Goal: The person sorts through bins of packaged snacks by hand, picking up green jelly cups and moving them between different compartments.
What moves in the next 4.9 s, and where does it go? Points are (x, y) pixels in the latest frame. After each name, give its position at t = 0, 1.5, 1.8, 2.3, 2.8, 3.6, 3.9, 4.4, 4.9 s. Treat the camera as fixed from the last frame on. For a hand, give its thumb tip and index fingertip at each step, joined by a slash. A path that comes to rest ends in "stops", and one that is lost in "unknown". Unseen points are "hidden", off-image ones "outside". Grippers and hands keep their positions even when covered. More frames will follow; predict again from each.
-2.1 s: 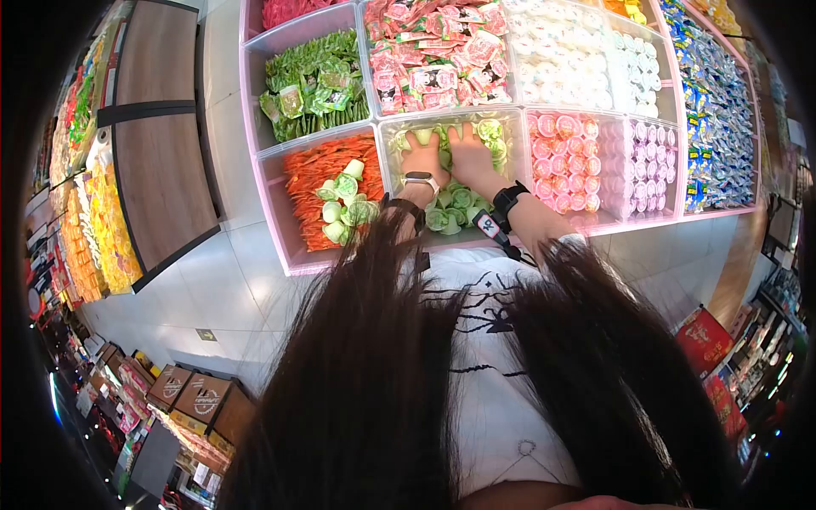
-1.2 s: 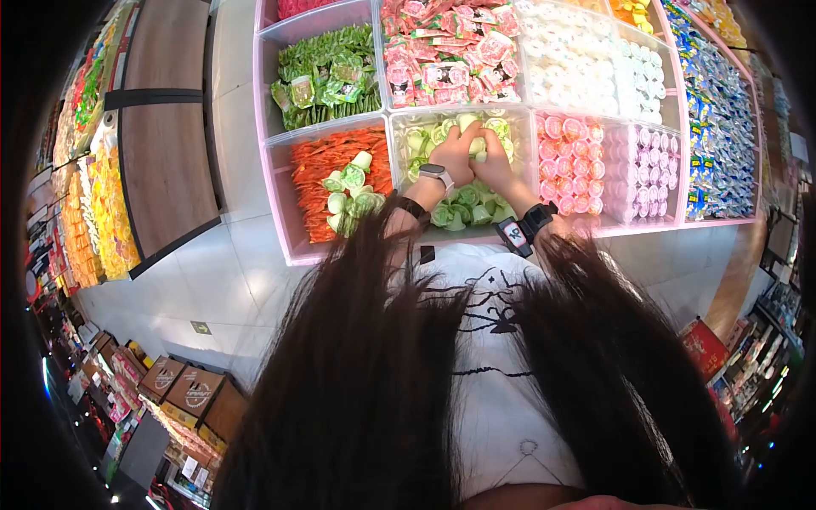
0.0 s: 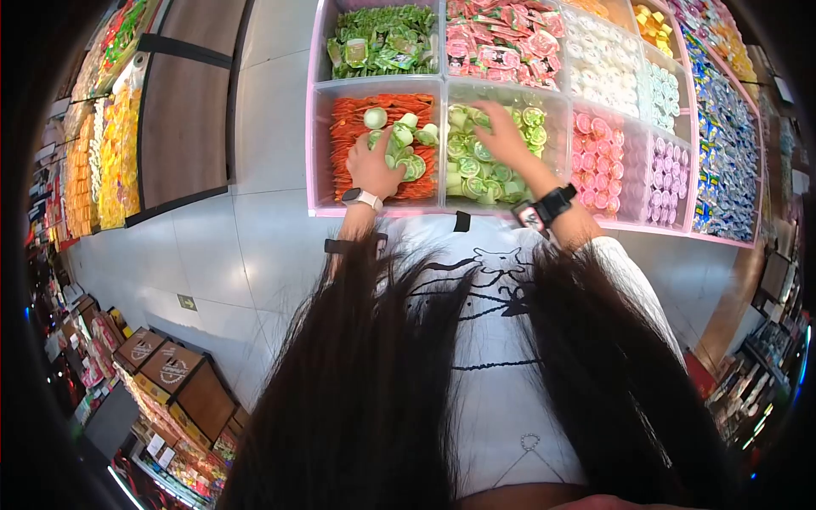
bunch of green jelly cups: hidden (484, 196) (481, 196) (484, 194) (396, 144) (392, 154) hidden hidden hidden
bunch of green jelly cups: hidden (503, 179) (502, 179) (504, 175) (472, 131) (424, 146) stops
left hand: (399, 166)/(389, 127) (511, 207)/(499, 173) (507, 208)/(499, 180) (510, 199)/(505, 188) (413, 158)/(394, 132) (403, 163)/(374, 131) (458, 166)/(447, 125) (509, 205)/(505, 154) (511, 197)/(502, 158)
right hand: (475, 131)/(472, 102) (516, 200)/(500, 172) (524, 199)/(499, 176) (519, 195)/(500, 173) (467, 152)/(462, 125) (437, 159)/(428, 110) (532, 168)/(534, 131) (516, 203)/(528, 161) (511, 198)/(517, 163)

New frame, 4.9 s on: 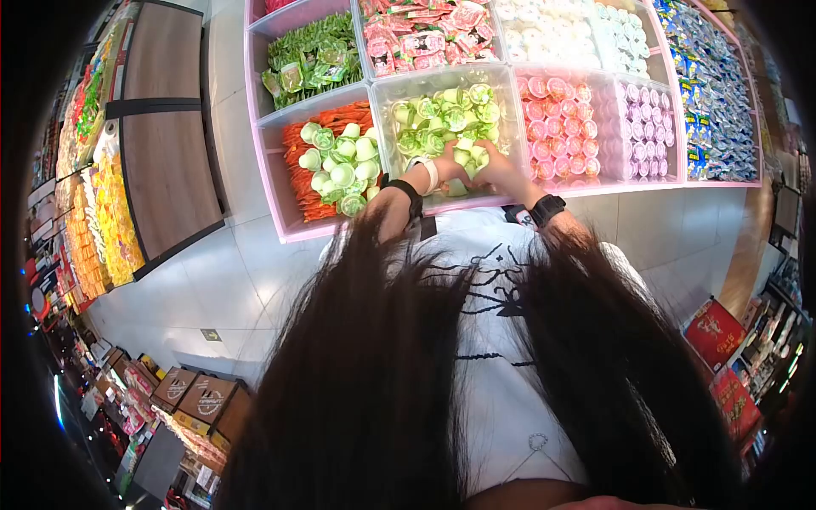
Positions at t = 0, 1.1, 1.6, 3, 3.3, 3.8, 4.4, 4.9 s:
bunch of green jelly cups: (471, 156) (339, 166) (348, 161) hidden hidden hidden hidden hidden
left hand: (470, 184)/(458, 144) (349, 169)/(326, 158) (375, 190)/(359, 168) (377, 186)/(352, 168) (377, 187)/(351, 168) (377, 187)/(354, 169) (377, 185)/(353, 167) (380, 176)/(366, 158)
right hand: (472, 185)/(473, 146) (354, 181)/(333, 146) (456, 137)/(445, 115) (487, 157)/(490, 156) (487, 164)/(488, 163) (482, 160)/(485, 161) (489, 165)/(491, 166) (487, 158)/(489, 160)

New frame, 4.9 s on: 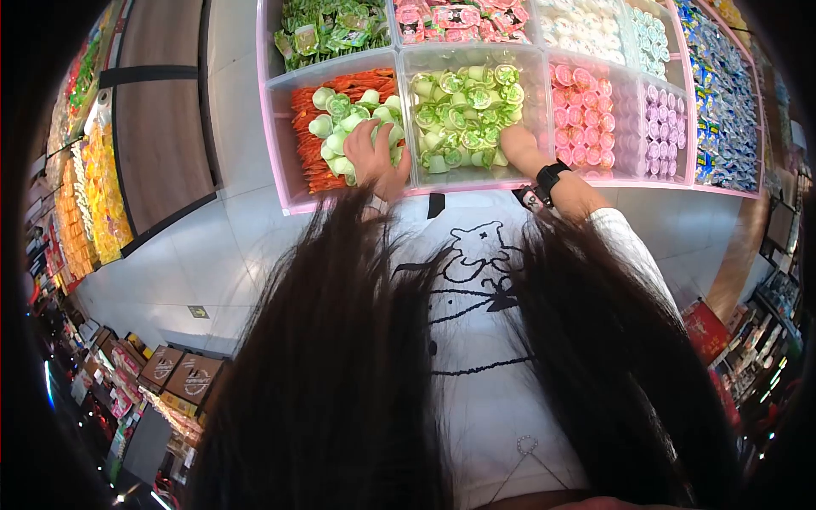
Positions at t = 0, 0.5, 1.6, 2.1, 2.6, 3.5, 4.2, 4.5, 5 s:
left hand: (404, 147)/(392, 126) (448, 137)/(450, 136) (459, 152)/(450, 152) (462, 150)/(456, 148) (468, 150)/(469, 147) (472, 160)/(460, 141) (478, 173)/(471, 166) (478, 173)/(470, 166) (480, 171)/(483, 158)
right hand: (507, 139)/(507, 142) (486, 150)/(480, 144) (504, 153)/(495, 143) (491, 167)/(484, 154) (490, 171)/(497, 169) (498, 151)/(493, 149) (488, 150)/(488, 150) (491, 145)/(489, 146) (498, 140)/(498, 142)

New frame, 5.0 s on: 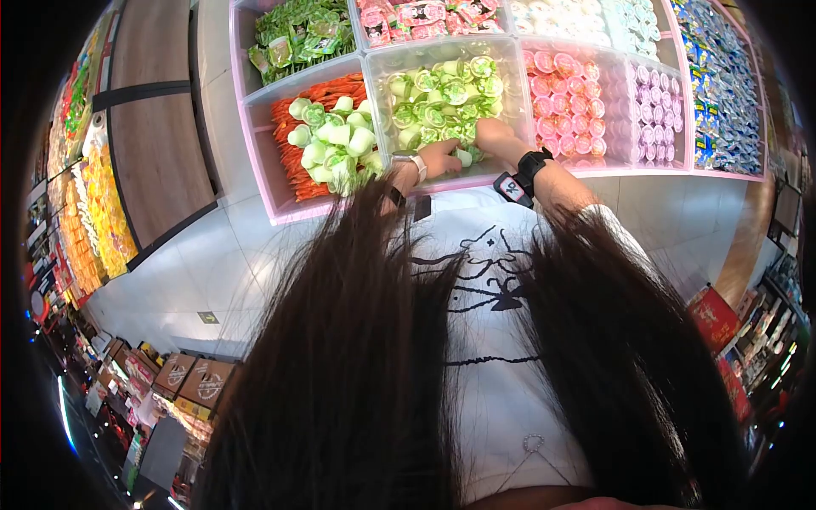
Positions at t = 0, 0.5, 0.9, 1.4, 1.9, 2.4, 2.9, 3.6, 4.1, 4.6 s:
left hand: (460, 169)/(464, 154) (460, 169)/(461, 153) (461, 169)/(463, 148) (458, 169)/(463, 148) (460, 170)/(462, 151) (463, 169)/(461, 154) (464, 168)/(460, 155) (463, 169)/(460, 156) (461, 166)/(463, 145) (461, 166)/(462, 133)
right hand: (480, 135)/(481, 137) (481, 133)/(480, 133) (490, 161)/(492, 162) (482, 157)/(484, 158) (491, 132)/(489, 125) (484, 82)/(486, 85) (489, 141)/(488, 140) (489, 138)/(489, 138) (493, 115)/(491, 101) (491, 137)/(494, 127)

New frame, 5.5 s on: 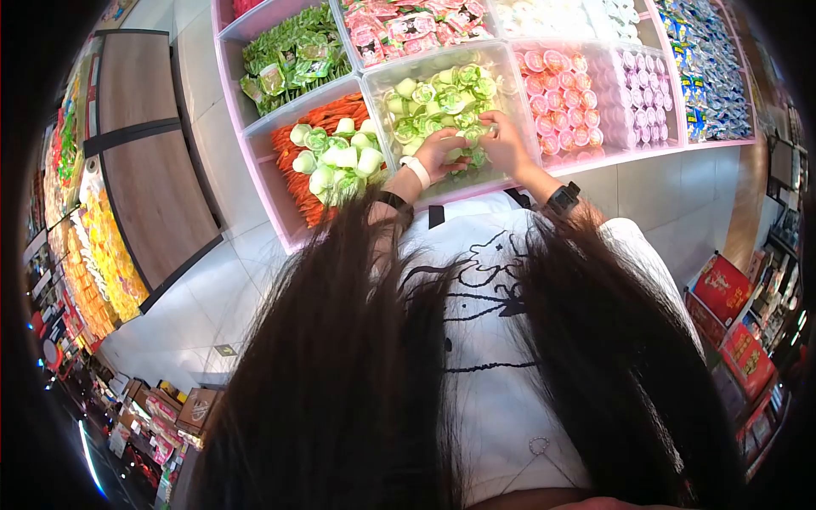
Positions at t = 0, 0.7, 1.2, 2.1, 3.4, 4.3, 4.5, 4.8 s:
green jelly cup: hidden hidden hidden hidden (347, 176) (344, 193) stops
left hand: (467, 142)/(462, 138) (466, 173)/(467, 155) (466, 172)/(465, 154) (467, 172)/(465, 151) (346, 179)/(348, 167) (341, 199)/(341, 186) stops
right hand: (482, 131)/(482, 120) (487, 129)/(482, 124) (495, 130)/(487, 124) (490, 125)/(490, 125) (469, 156)/(470, 137) (445, 175)/(425, 160) stops

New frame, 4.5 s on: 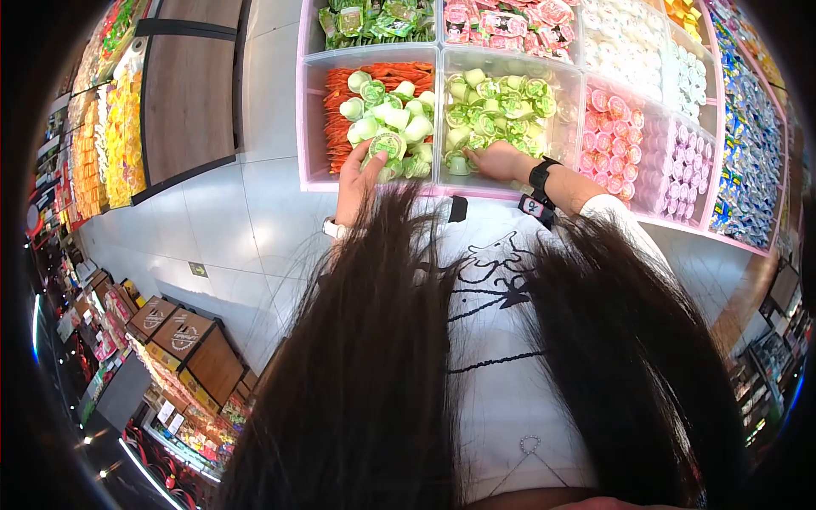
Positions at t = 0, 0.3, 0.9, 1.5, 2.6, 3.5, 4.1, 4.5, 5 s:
green jelly cup: (388, 148) (391, 148) (389, 146) (385, 152) (401, 156) stops
left hand: (383, 152)/(388, 140) (386, 150)/(389, 138) (384, 149)/(388, 139) (381, 154)/(383, 143) (394, 160)/(398, 150) stops
right hand: (483, 170)/(467, 147) (483, 169)/(469, 151) (477, 111)/(483, 106) (446, 142)/(462, 143) (463, 150)/(461, 144) (461, 147)/(459, 139) (461, 141)/(458, 135) (457, 135)/(457, 134) (466, 142)/(456, 133)

